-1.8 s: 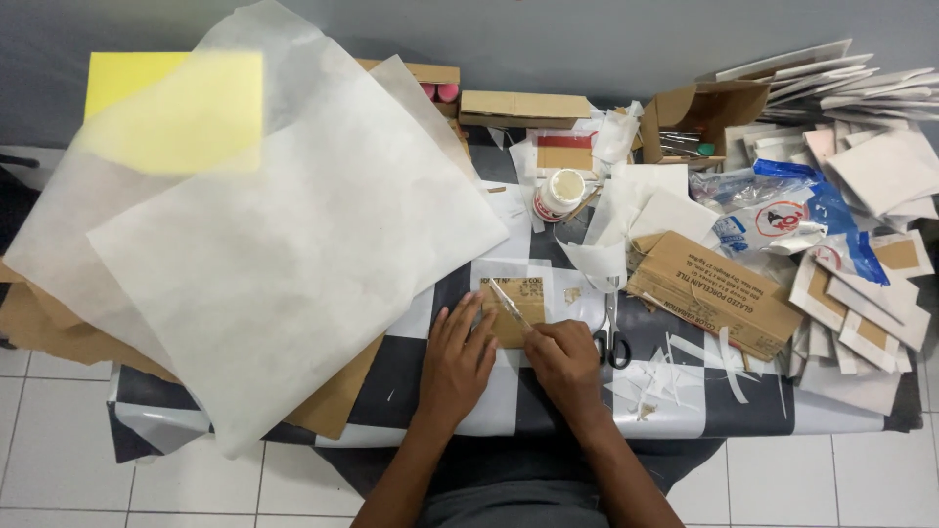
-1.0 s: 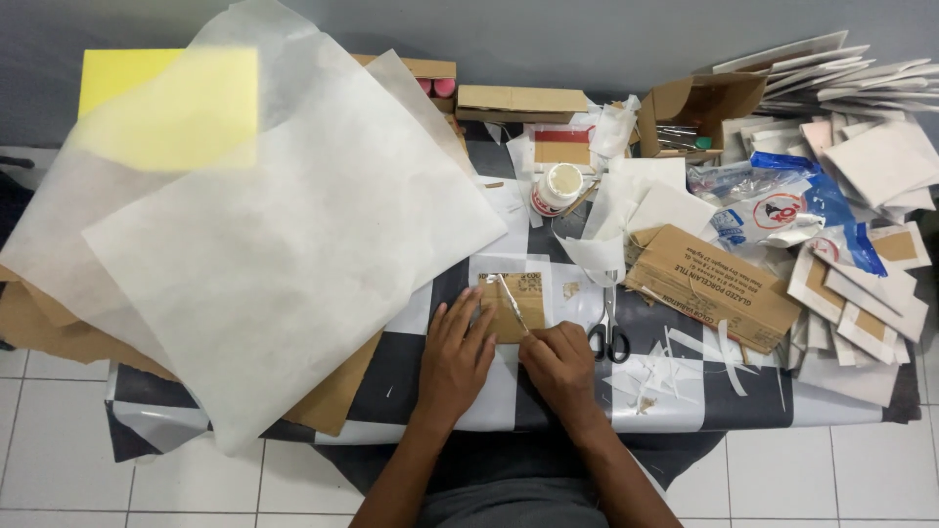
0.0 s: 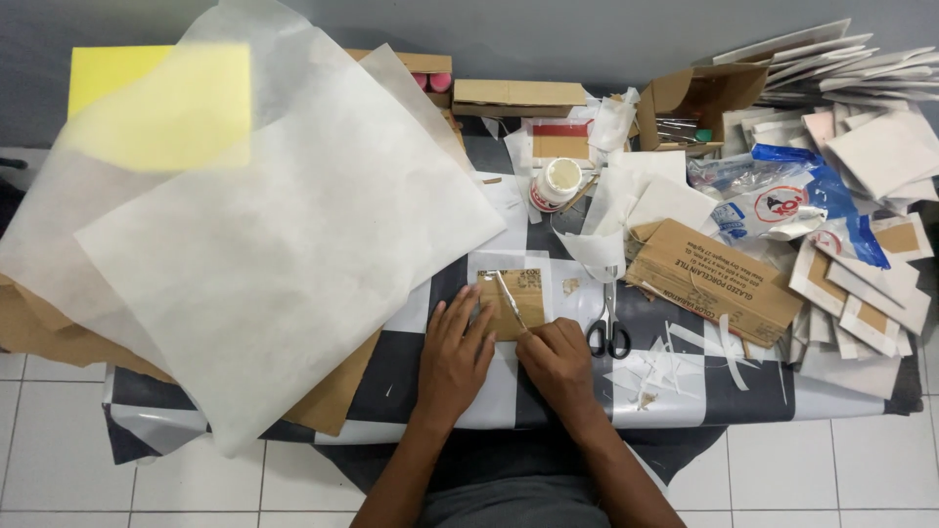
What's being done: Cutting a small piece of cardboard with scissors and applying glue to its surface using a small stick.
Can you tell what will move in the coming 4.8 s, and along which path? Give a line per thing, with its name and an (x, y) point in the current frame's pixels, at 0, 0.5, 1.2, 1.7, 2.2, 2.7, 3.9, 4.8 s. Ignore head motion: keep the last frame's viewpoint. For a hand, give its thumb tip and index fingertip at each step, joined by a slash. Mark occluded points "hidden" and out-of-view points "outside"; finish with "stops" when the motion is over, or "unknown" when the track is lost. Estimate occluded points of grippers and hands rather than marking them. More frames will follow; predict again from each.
right hand: (522, 325)/(523, 343) (541, 328)/(539, 343) (535, 329)/(534, 340) (540, 329)/(542, 336) (544, 329)/(545, 333) (541, 329)/(542, 334) (523, 331)/(526, 339) (540, 332)/(539, 344)

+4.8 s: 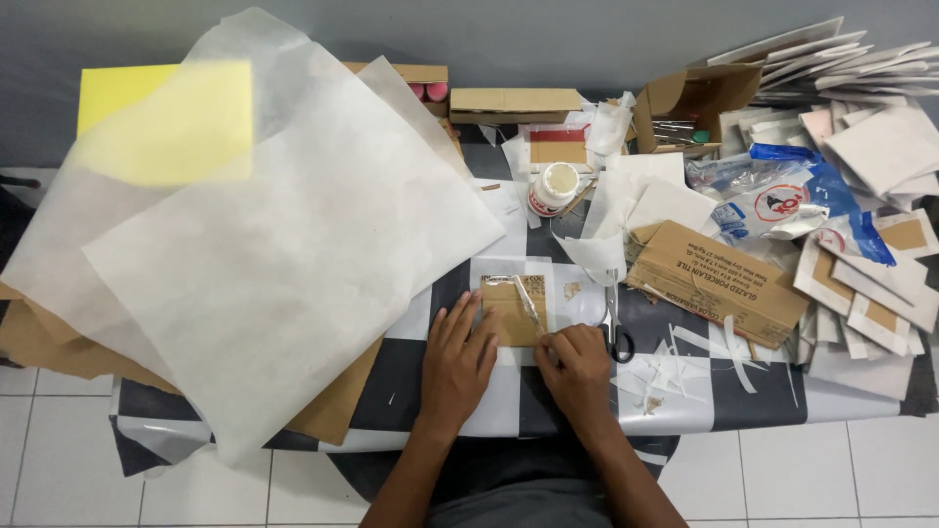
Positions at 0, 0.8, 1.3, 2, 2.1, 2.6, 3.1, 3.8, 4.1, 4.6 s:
small glue applicator stick: (528, 304) (534, 304) (541, 307) (531, 304) (535, 305) (548, 305) (555, 304) (549, 301) (555, 300) (560, 299)
right hand: (542, 337)/(542, 349) (543, 340)/(542, 350) (550, 341)/(554, 353) (539, 335)/(544, 355) (541, 335)/(544, 356) (558, 336)/(563, 346) (567, 326)/(570, 331) (562, 327)/(566, 332) (568, 326)/(574, 330) (575, 327)/(581, 327)

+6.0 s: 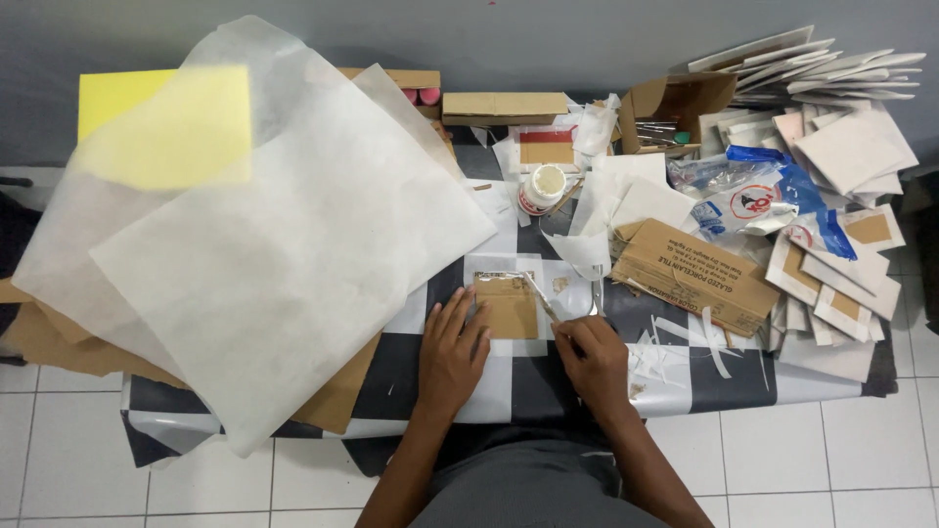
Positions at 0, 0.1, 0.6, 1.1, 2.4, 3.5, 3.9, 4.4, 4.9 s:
small glue applicator stick: (543, 299) (537, 299) (547, 298) (501, 298) stops
right hand: (556, 324)/(558, 332) (551, 323)/(553, 332) (560, 325)/(561, 339) (520, 326)/(520, 334) (522, 316)/(528, 323) (510, 317)/(516, 328) (513, 317)/(518, 329) (510, 324)/(515, 335) (512, 326)/(517, 341)

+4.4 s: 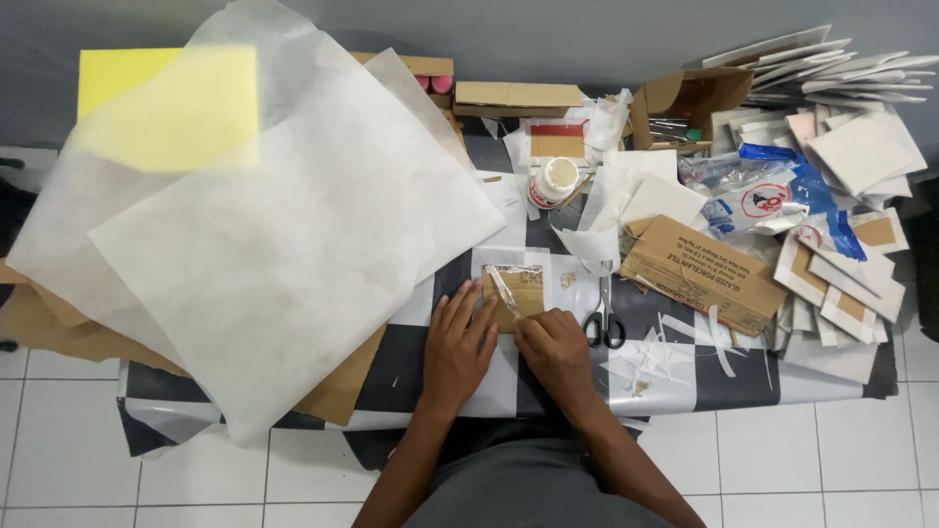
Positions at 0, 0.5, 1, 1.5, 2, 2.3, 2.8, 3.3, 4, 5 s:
small glue applicator stick: (505, 292) (507, 293) (503, 294) (505, 295) (514, 293) (509, 293) (517, 296) (506, 294) (524, 298) (540, 296)
right hand: (516, 318)/(521, 329) (518, 320)/(523, 336) (514, 322)/(520, 338) (514, 323)/(521, 339) (523, 319)/(527, 336) (520, 320)/(526, 335) (530, 322)/(533, 335) (522, 323)/(524, 333) (536, 327)/(539, 333) (549, 325)/(553, 335)

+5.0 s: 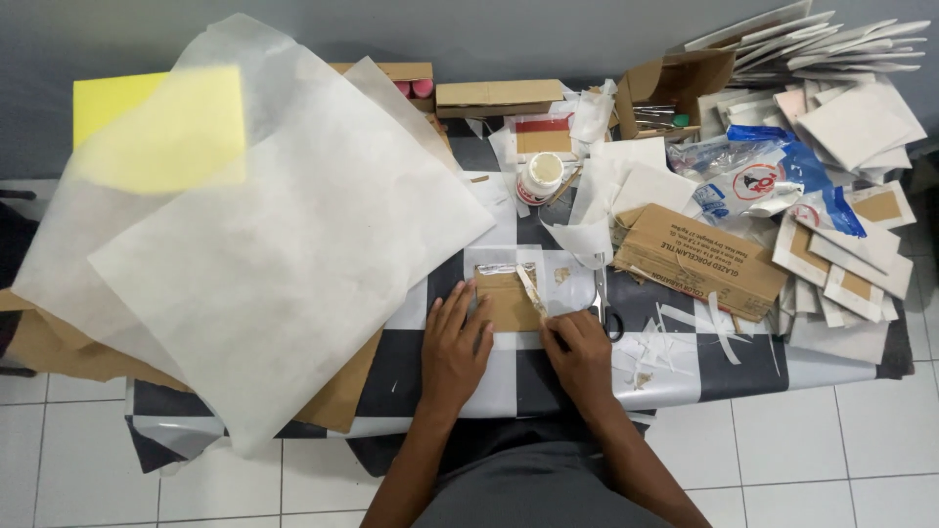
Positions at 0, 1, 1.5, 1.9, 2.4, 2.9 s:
small glue applicator stick: (533, 292) (540, 289) (566, 254) (573, 176) (560, 160) (560, 160)
right hand: (543, 321)/(548, 330) (552, 317)/(558, 327) (584, 288)/(587, 294) (595, 195)/(600, 192) (565, 209)/(563, 196) (520, 334)/(528, 261)

